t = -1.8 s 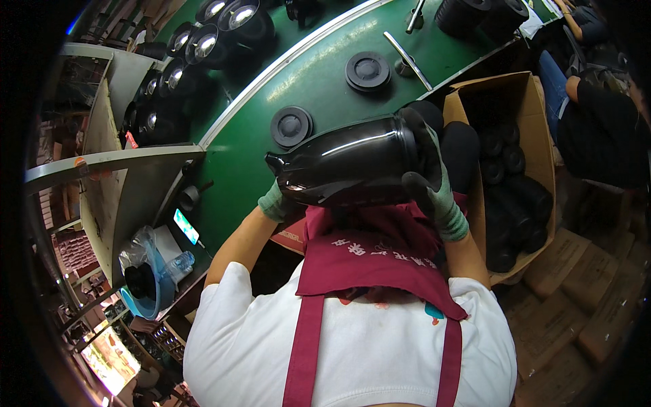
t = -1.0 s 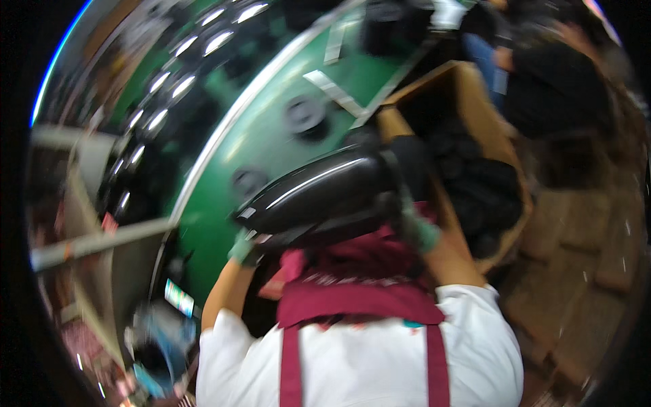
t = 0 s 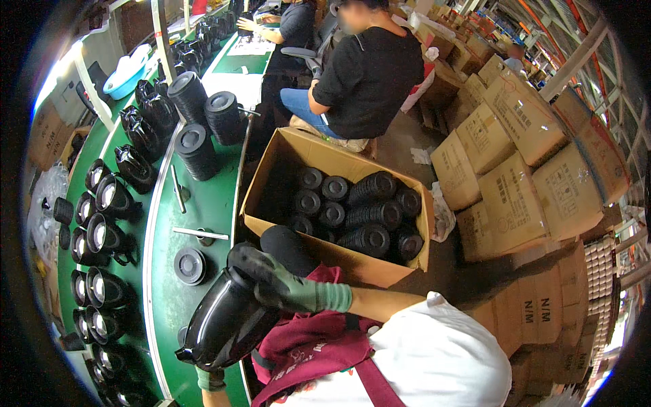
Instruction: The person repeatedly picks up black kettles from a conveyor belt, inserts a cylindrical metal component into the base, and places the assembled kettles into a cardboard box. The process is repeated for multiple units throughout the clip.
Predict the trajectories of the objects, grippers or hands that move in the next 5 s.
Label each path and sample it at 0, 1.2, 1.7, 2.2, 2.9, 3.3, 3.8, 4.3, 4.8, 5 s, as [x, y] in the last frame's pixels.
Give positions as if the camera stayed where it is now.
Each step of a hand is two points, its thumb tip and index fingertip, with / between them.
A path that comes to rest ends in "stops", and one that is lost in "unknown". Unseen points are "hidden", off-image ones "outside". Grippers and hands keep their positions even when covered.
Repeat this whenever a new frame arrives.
glossy black kettle: [228, 319] [287, 325] [280, 310] [287, 312] [275, 317] [283, 317] [277, 324] [279, 319] [281, 328] [280, 314]
metal T-handle wrench: [201, 235] [201, 235] [200, 240] [269, 284] [258, 309] [261, 303] [252, 302] [254, 289] [267, 300] [263, 280]
round black base cap: [247, 271] [275, 305] [272, 298] [277, 295] [268, 313] [271, 303] [262, 314] [267, 309] [273, 319] [273, 303]
left hand: [209, 340]/[199, 321] [278, 342]/[244, 308] [287, 330]/[262, 298] [265, 287]/[254, 286] [266, 250]/[268, 232] [231, 266]/[210, 261] [260, 302]/[237, 290] [266, 305]/[247, 291] [269, 312]/[264, 279] [255, 293]/[227, 263]
right hand: [261, 289]/[241, 262] [279, 309]/[256, 285] [208, 246]/[210, 227] [280, 277]/[258, 266] [253, 379]/[255, 371] [239, 271]/[233, 261] [225, 279]/[234, 274] [261, 286]/[247, 291] [272, 300]/[288, 293] [271, 266]/[278, 261]

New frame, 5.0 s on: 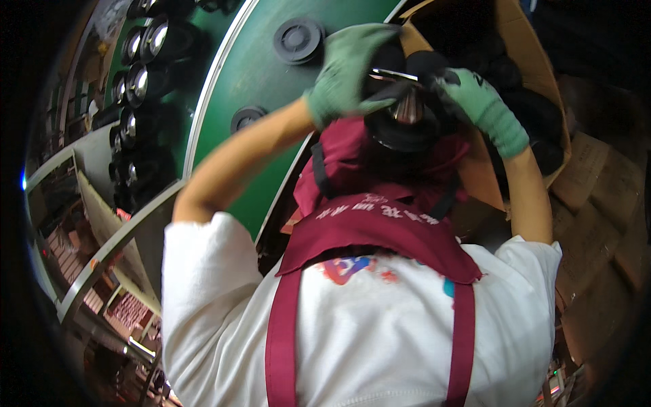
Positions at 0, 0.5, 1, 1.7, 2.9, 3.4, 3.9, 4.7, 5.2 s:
glossy black kettle: [402, 137] [307, 114] outside outside hidden hidden hidden hidden hidden
metal T-handle wrench: [405, 86] [334, 6] [328, 7] stops
bunch of four black kettles: hidden outside outside outside hidden [166, 186] [197, 217] stops
round black base cap: [403, 120] [300, 92] hidden hidden hidden hidden hidden hidden hidden
left hand: [393, 95]/[385, 41] [307, 146]/[271, 97] outside outside outside [178, 198]/[166, 175] [201, 230]/[204, 222] [215, 247]/[202, 248] [212, 246]/[214, 246]
right hand: [428, 80]/[434, 79] [351, 13]/outside outside outside outside outside [369, 32]/[355, 19] [241, 166]/[237, 161] [269, 141]/[271, 135]

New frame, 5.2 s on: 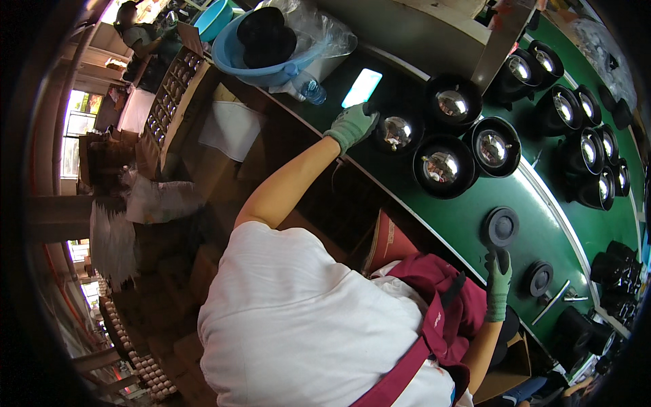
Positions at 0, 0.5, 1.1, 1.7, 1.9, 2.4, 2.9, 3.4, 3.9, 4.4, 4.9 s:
glossy black kettle: hidden hidden hidden [595, 185] [595, 185] [611, 208] [562, 305] [468, 312] [430, 260] [440, 246] [469, 297]
round black base cap: [500, 227] [500, 227] [500, 227] [500, 227] [500, 227] [500, 227] [500, 227] [500, 227] [500, 227] [525, 288] [499, 359]
left hand: [379, 117]/[370, 111] [351, 113]/[350, 111] [374, 154]/[371, 142] [375, 143]/[373, 132] [383, 143]/[380, 132] [403, 132]/[402, 122] [357, 171]/[353, 162] [464, 290]/[497, 279] [440, 253]/[452, 252] [445, 258]/[456, 258] [470, 279]/[474, 280]
right hand: [494, 253]/[493, 248] [516, 224]/[514, 215] [581, 192]/[580, 185] [591, 216]/[600, 213] [614, 202]/[628, 194] [603, 208]/[613, 206] [551, 334]/[553, 328] [485, 348]/[487, 337] [521, 265]/[528, 259] [524, 296]/[540, 272] [485, 367]/[514, 353]

